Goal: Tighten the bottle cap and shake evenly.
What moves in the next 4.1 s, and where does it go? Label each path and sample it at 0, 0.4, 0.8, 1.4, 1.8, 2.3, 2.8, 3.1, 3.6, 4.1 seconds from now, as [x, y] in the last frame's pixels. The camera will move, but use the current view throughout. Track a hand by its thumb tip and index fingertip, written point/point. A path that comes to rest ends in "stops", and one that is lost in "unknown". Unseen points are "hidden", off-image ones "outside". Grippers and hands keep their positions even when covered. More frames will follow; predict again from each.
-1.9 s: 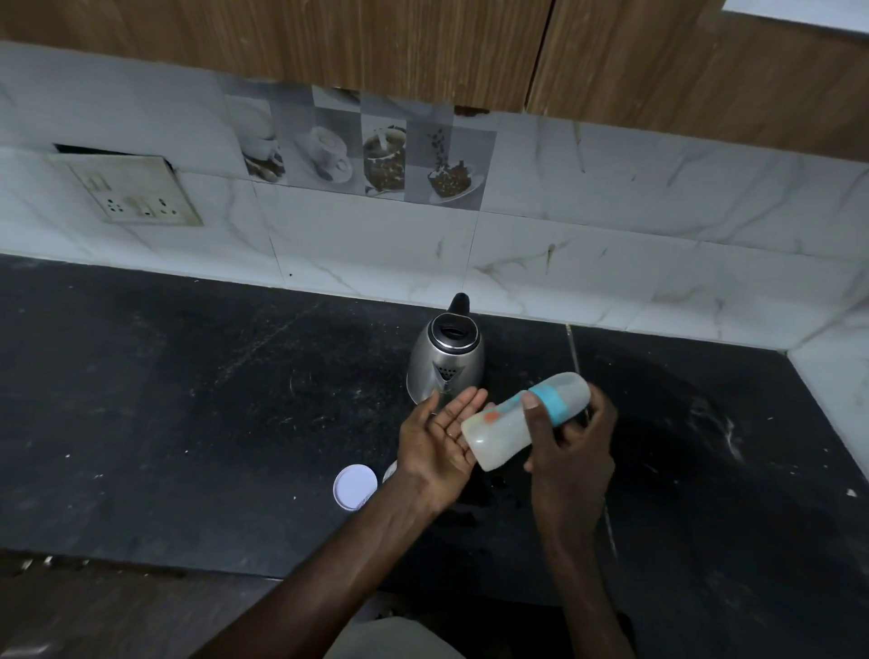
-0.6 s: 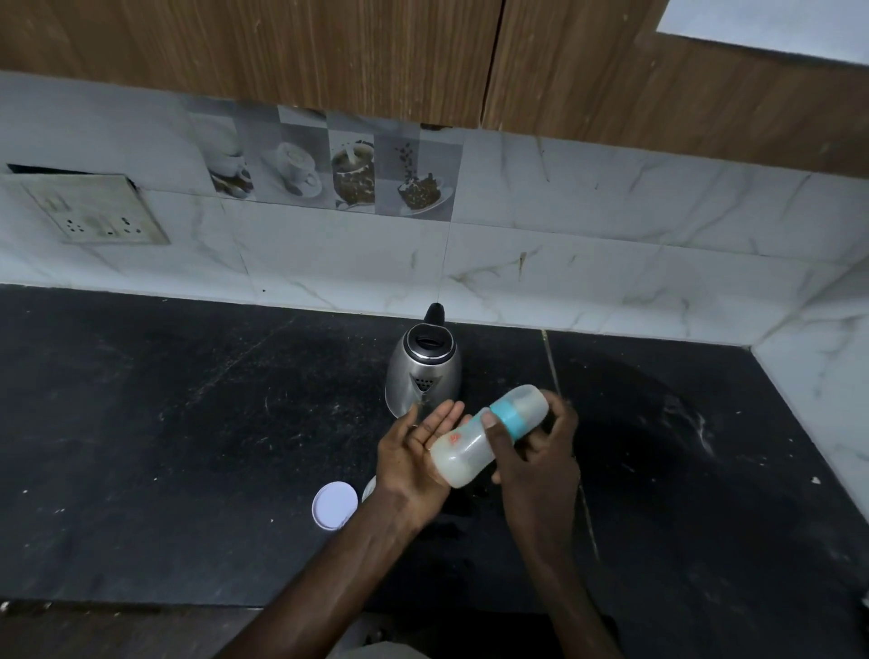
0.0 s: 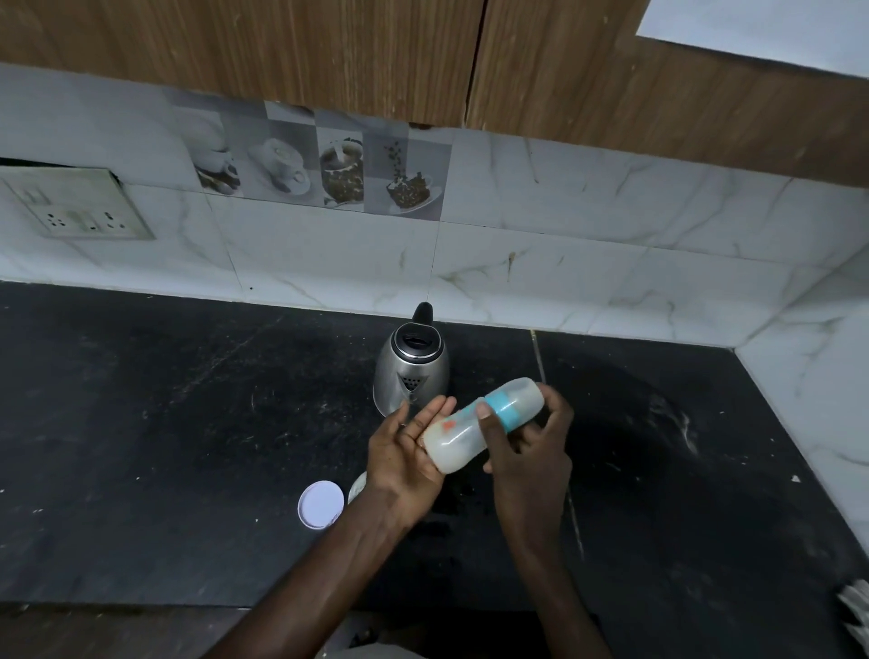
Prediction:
baby bottle with blue collar: [482, 425] [471, 440] [453, 443] [437, 438] [435, 449] [459, 427] [458, 429] [470, 422] [442, 436] [504, 408]
left hand: [417, 403]/[451, 406] [425, 410]/[458, 411] [422, 412]/[454, 415] [403, 411]/[435, 409] [400, 414]/[434, 414] [394, 414]/[429, 415] [392, 417]/[428, 418] [390, 419]/[428, 421] [376, 415]/[413, 413] [373, 414]/[412, 413]
right hand: [486, 404]/[534, 386] [470, 422]/[515, 399] [436, 448]/[495, 389] [424, 442]/[489, 380] [417, 449]/[476, 393] [451, 420]/[517, 385] [455, 416]/[519, 372] [467, 409]/[532, 378] [435, 428]/[500, 378] [495, 397]/[565, 377]

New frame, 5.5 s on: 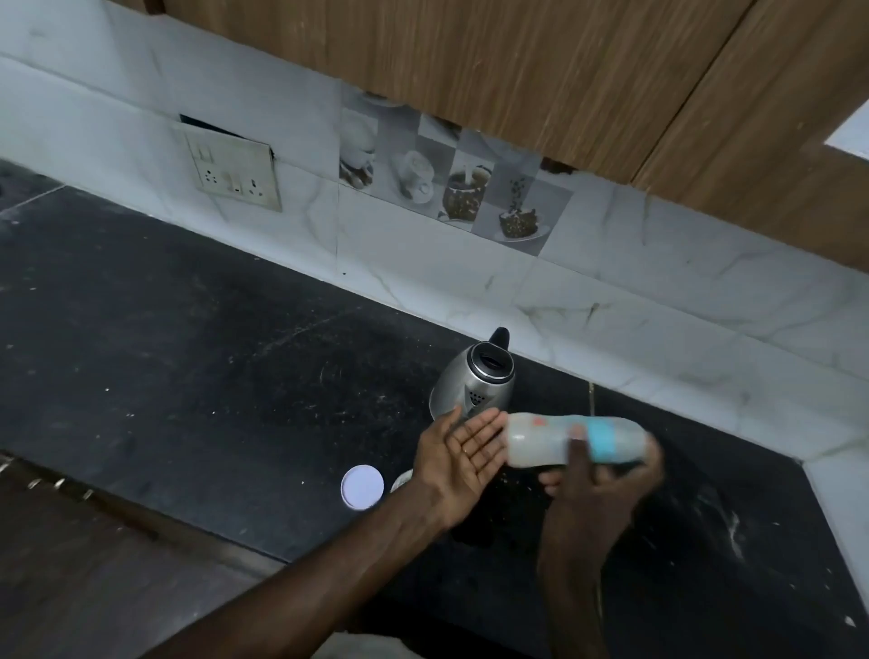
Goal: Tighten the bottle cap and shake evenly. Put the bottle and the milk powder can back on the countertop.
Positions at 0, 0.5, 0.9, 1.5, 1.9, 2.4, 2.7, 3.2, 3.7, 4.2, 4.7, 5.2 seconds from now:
baby bottle with blue collar: [574, 440] [543, 436] [570, 431] [598, 481] [558, 508] [583, 514] [602, 508] [629, 491] [533, 502] [501, 521] [499, 513] [500, 514]
left hand: [467, 411]/[500, 419] [464, 405]/[497, 417] [454, 404]/[486, 414] [466, 412]/[499, 422] [464, 414]/[494, 425] [466, 423]/[497, 432] [465, 424]/[497, 434] [468, 417]/[500, 426] [412, 422]/[435, 425] [399, 438]/[416, 435] [409, 441]/[423, 436] [395, 450]/[394, 450]
right hand: [573, 427]/[631, 424] [545, 424]/[596, 417] [573, 418]/[618, 423] [568, 438]/[618, 442] [552, 441]/[588, 437] [582, 453]/[606, 463] [598, 454]/[622, 461] [615, 446]/[652, 453] [497, 489]/[554, 466] [461, 510]/[510, 482] [452, 507]/[500, 490] [447, 523]/[500, 498]

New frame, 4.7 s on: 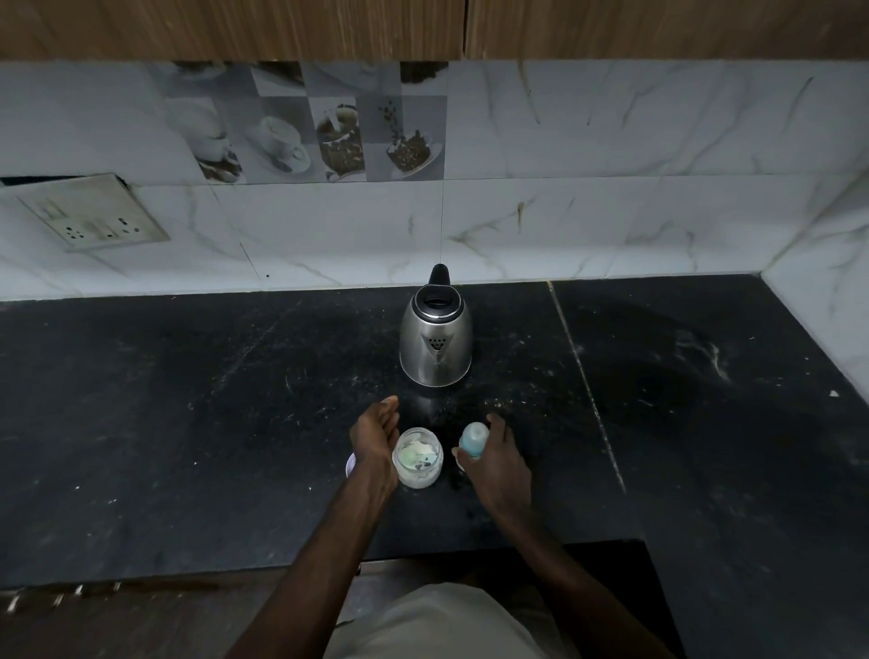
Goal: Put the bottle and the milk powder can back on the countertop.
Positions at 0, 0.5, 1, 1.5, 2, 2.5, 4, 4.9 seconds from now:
clear milk powder jar: [417, 459] [417, 459] [417, 459] [417, 459] [417, 459] [428, 478] hidden [411, 473]
round white jar lid: [350, 466] [350, 466] [374, 456] [360, 438] [409, 426] [409, 449] [405, 454] [410, 459]
left hand: [386, 410]/[400, 399] [380, 423]/[381, 422] [391, 499]/[386, 441] [373, 458]/[361, 429] [431, 444]/[406, 421] [441, 469]/[409, 432] [437, 475]/[394, 430] [439, 476]/[402, 433]
right hand: [452, 451]/[491, 417] [453, 466]/[495, 424] [473, 484]/[503, 438] [506, 464]/[524, 420] [424, 403]/[424, 365] [407, 463]/[405, 421] [409, 456]/[408, 426] [427, 459]/[402, 438]

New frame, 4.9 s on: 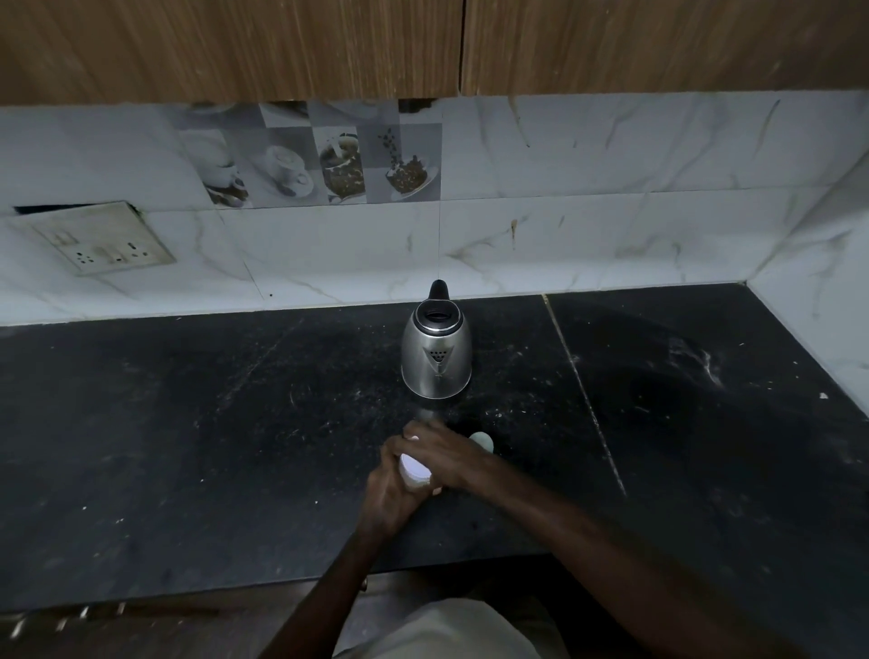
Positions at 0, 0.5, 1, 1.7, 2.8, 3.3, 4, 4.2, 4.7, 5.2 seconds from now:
clear milk powder jar: [417, 481] [414, 479] [423, 477] [422, 478] [415, 479] [411, 479] [412, 478] [425, 478] [422, 439] [424, 416]
round white jar lid: [417, 465] [415, 456] [418, 454] [417, 454] [414, 457] [412, 461] [412, 454] [422, 456] [419, 417] [423, 396]
left hand: [444, 484]/[406, 444] [443, 487]/[402, 438] [440, 489]/[401, 440] [442, 488]/[401, 441] [444, 488]/[401, 439] [438, 482]/[400, 439] [443, 478]/[407, 438] [442, 500]/[401, 445] [431, 455]/[405, 420] [437, 429]/[409, 399]
right hand: [432, 468]/[406, 448] [417, 477]/[419, 437] [414, 465]/[425, 429] [408, 465]/[426, 425] [418, 469]/[417, 434] [420, 467]/[417, 440] [414, 466]/[422, 440] [461, 452]/[456, 422] [491, 477]/[491, 438] [468, 481]/[484, 444]

